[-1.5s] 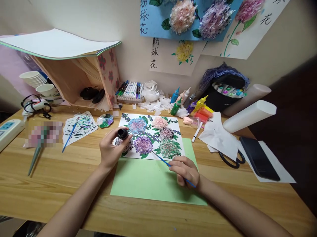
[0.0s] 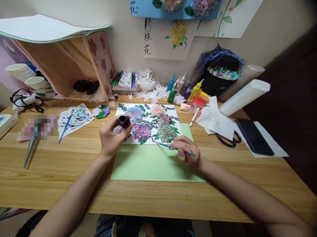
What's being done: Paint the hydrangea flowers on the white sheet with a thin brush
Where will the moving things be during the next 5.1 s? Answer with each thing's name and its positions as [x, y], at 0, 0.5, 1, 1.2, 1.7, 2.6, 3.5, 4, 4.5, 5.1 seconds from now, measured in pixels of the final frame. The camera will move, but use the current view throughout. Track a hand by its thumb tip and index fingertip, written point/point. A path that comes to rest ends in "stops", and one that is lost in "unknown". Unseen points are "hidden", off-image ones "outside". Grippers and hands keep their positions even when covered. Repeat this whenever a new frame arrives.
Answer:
small black ink bottle: [124, 122] [126, 122] [132, 128] [136, 129] [139, 130] [134, 130] stops
thin blue paintbrush: [175, 148] [180, 149] [220, 144] [217, 122] [163, 126] [176, 138] [173, 144] [177, 143] [181, 143] [181, 143]
left hand: [134, 125]/[129, 118] [134, 126]/[130, 119] [139, 130]/[138, 123] [141, 132]/[142, 124] [142, 133]/[142, 125] stops
right hand: [179, 150]/[170, 151] [183, 149]/[175, 152] [227, 144]/[202, 143] [235, 123]/[198, 126] [162, 126]/[152, 130] [186, 135]/[174, 138] [177, 143]/[169, 145] [180, 141]/[171, 145] [184, 140]/[176, 145] [186, 141]/[177, 144]

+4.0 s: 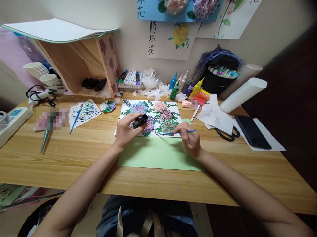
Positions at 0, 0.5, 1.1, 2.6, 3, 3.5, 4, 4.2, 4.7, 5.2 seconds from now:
small black ink bottle: [140, 121] [141, 121] [141, 121] [142, 122] [147, 125] [148, 126] [145, 125] stops
thin blue paintbrush: [178, 132] [182, 132] [182, 131] [184, 132] [216, 130] [178, 126] [200, 127] [185, 130] [185, 130] [190, 130]
left hand: [147, 124]/[146, 117] [148, 124]/[147, 118] [148, 125]/[147, 117] [149, 125]/[148, 118] [152, 128]/[152, 121] [152, 129]/[153, 122] [152, 128]/[151, 121] stops
right hand: [182, 131]/[173, 134] [185, 129]/[177, 134] [187, 129]/[179, 133] [187, 128]/[180, 134] [229, 129]/[205, 131] [180, 126]/[169, 128] [210, 122]/[196, 127] [191, 127]/[182, 132] [189, 127]/[181, 131] [195, 126]/[186, 132]

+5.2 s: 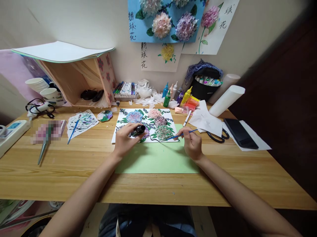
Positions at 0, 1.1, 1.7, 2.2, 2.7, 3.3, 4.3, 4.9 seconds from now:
small black ink bottle: [138, 130] [150, 137] [144, 131] [153, 112] [148, 95] [141, 94] stops
thin blue paintbrush: [181, 134] [178, 131] [191, 111] [193, 94] [176, 100] [179, 100] [177, 103] [177, 103]
left hand: [145, 133]/[144, 126] [156, 140]/[155, 133] [148, 134]/[149, 127] [158, 115]/[158, 108] [157, 96]/[153, 94] [149, 97]/[146, 95] stops
right hand: [185, 131]/[178, 137] [180, 129]/[170, 136] [203, 104]/[185, 113] [196, 88]/[191, 95] [179, 94]/[176, 101] [183, 93]/[180, 99] [180, 95]/[177, 103] [179, 96]/[176, 104]

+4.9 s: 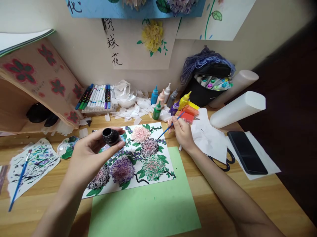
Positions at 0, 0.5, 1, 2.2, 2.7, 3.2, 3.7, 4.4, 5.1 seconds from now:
small black ink bottle: [111, 137] [98, 134] [0, 136] outside outside outside outside outside [33, 140]
thin blue paintbrush: [170, 126] [177, 120] [171, 123] [108, 133] [111, 133] [114, 129] [116, 126] [109, 126] [100, 118]
left hand: [124, 142]/[122, 133] [114, 138]/[111, 129] [28, 139]/[32, 123] [8, 142]/[11, 129] [11, 143]/[13, 130] [8, 141]/[10, 128] [6, 143]/[9, 128] [14, 141]/[17, 128] [42, 145]/[45, 133]
right hand: [173, 117]/[169, 126] [182, 114]/[175, 120] [181, 117]/[166, 124] [108, 133]/[107, 136] [110, 131]/[111, 135] [112, 124]/[115, 131] [112, 121]/[116, 128] [107, 125]/[109, 129] [103, 108]/[98, 118]

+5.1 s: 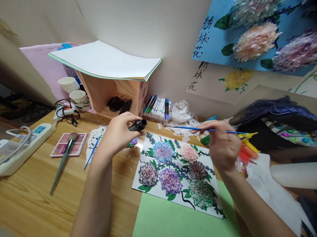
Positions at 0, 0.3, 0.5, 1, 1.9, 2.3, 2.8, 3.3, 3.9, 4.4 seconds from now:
small black ink bottle: [139, 125] [146, 130] [145, 130] [147, 131] [147, 132] [141, 128] [137, 127] stops
thin blue paintbrush: [204, 130] [201, 136] [195, 141] [193, 140] [193, 139] [204, 130] [176, 140] [175, 140] [179, 141] [181, 140]
left hand: [144, 131]/[146, 123] [146, 135]/[152, 128] [144, 135]/[151, 128] [141, 135]/[152, 130] [140, 135]/[150, 132] [138, 133]/[145, 127] [137, 131]/[141, 125] stops
right hand: [216, 124]/[200, 129] [211, 131]/[192, 136] [198, 141]/[182, 141] [193, 137]/[178, 140] [193, 139]/[180, 140] [210, 126]/[198, 130] [178, 141]/[172, 140] [177, 141]/[171, 141] [180, 141]/[175, 142] [182, 137]/[177, 140]

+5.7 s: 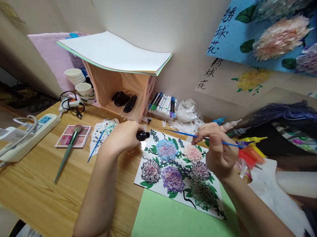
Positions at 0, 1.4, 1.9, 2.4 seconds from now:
thin blue paintbrush: [202, 137] [180, 131] [178, 133] [197, 144]
right hand: [213, 134]/[198, 145] [181, 128]/[177, 135] [179, 131]/[176, 137] [203, 140]/[185, 147]

